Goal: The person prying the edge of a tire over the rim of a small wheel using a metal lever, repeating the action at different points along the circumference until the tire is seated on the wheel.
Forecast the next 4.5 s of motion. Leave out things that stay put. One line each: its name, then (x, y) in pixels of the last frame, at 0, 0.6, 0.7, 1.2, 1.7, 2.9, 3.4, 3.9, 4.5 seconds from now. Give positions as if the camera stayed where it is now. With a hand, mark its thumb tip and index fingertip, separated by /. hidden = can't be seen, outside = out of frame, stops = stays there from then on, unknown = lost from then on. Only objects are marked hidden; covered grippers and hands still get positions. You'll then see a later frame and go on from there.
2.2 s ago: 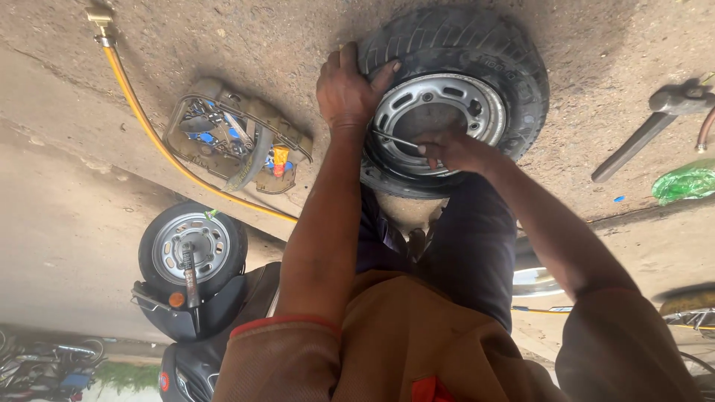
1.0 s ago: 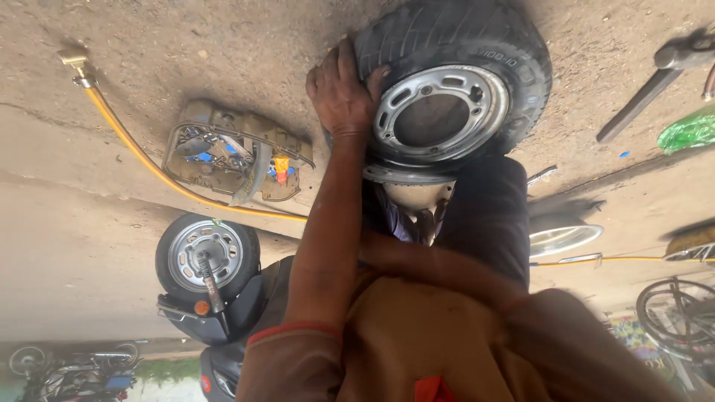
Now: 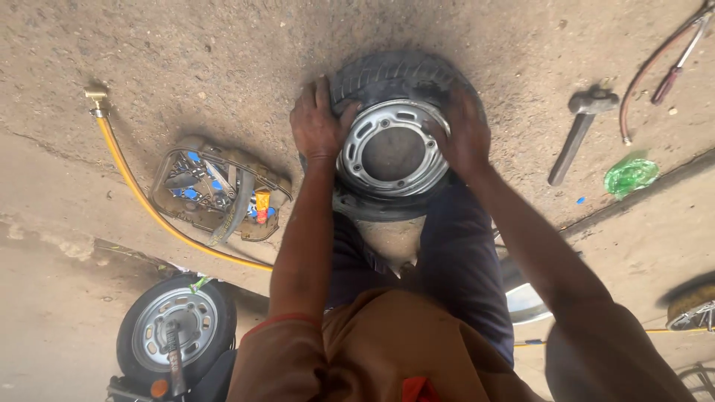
small wheel with black tire and silver rim: (394, 145) (392, 128) (395, 143) (387, 141) (381, 158) (372, 155) (398, 144) (413, 130) (420, 132)
screwdriver-style metal lever with red handle: hidden (404, 34) (402, 54) (439, 63) (463, 122) (463, 126) (489, 139) (443, 146) (386, 155)
left hand: (357, 105)/(322, 78) (352, 88)/(321, 63) (355, 88)/(324, 57) (353, 94)/(327, 53) (343, 108)/(336, 73) (305, 159)/(276, 142) (343, 111)/(309, 97) (372, 74)/(336, 60) (375, 87)/(339, 70)
right hand: (423, 130)/(442, 106) (399, 85)/(416, 44) (398, 79)/(414, 27) (419, 82)/(439, 61) (435, 131)/(452, 114) (433, 137)/(462, 132) (462, 143)/(481, 146) (467, 159)/(474, 151) (393, 156)/(386, 154)

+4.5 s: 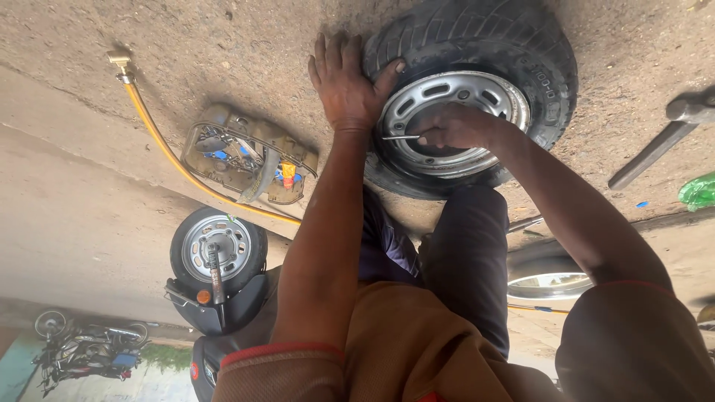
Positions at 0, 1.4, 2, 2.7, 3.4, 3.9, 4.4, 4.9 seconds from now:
small wheel with black tire and silver rim: (456, 118) (457, 132) (454, 136) (451, 142) (443, 143) (445, 125) (448, 122) (449, 117)
screwdriver-style metal lever with red handle: (413, 137) (413, 171) (420, 165) (393, 193) (366, 202) (424, 125) outside outside
left hand: (402, 61)/(357, 35) (420, 77)/(373, 24) (415, 81)/(366, 33) (421, 95)/(381, 46) (398, 84)/(357, 44) (389, 68)/(342, 35) (410, 74)/(356, 38) (416, 68)/(358, 35)
right hand: (422, 140)/(413, 134) (410, 196)/(413, 174) (428, 170)/(417, 157) (394, 200)/(394, 202) (364, 231)/(366, 218) (446, 171)/(454, 167) (486, 46)/outside (488, 40)/outside

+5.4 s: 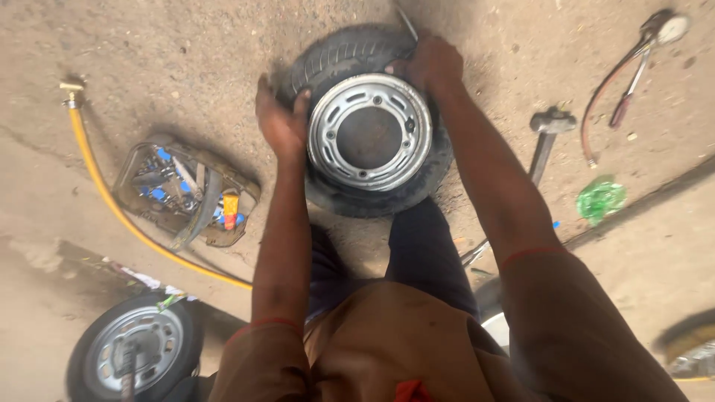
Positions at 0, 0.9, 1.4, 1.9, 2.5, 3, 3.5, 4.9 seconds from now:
small wheel with black tire and silver rim: (369, 130) (384, 134) (390, 147) (393, 144) (400, 150) (400, 140) (401, 140) (396, 130)
screwdriver-style metal lever with red handle: (413, 32) (466, 61) (491, 75) (487, 76) (483, 78) (370, 145) (361, 144) (354, 174)
left hand: (308, 99)/(263, 84) (328, 89)/(283, 75) (328, 103)/(298, 92) (331, 106)/(304, 89) (355, 106)/(322, 93) (363, 104)/(325, 90) (367, 105)/(326, 87) (360, 97)/(328, 67)
right hand: (389, 72)/(421, 41) (457, 117)/(453, 111) (480, 88)/(480, 104) (482, 92)/(481, 102) (495, 95)/(490, 109) (404, 173)/(396, 162) (392, 164)/(389, 169) (377, 213)/(378, 202)

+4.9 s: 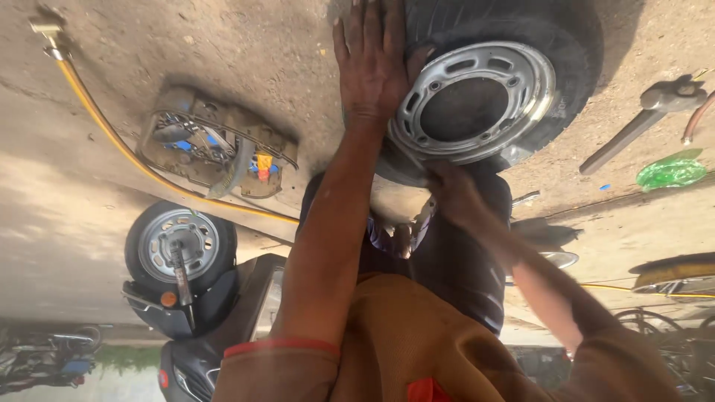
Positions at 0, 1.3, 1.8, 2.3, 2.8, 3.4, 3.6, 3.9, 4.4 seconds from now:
small wheel with black tire and silver rim: (471, 98) (460, 97) (464, 95) (457, 99) (482, 84) (480, 63) (462, 52) (450, 21) outside
screwdriver-style metal lever with red handle: (419, 164) (404, 175) (377, 176) (414, 155) (474, 120) stops
left hand: (429, 45)/outside (430, 36)/outside (430, 33)/outside (432, 24)/outside (453, 13)/outside (299, 197)/(279, 185) (289, 198)/(255, 196) (291, 175)/(251, 177) (296, 149)/(254, 150)
right hand: (423, 181)/(424, 167) (424, 186)/(420, 180) (367, 198)/(371, 186) (381, 207)/(381, 199) (416, 139)/(448, 107) (416, 117)/(437, 109) (398, 107)/(421, 93) (388, 79)/(412, 71) (397, 36)/(421, 25)

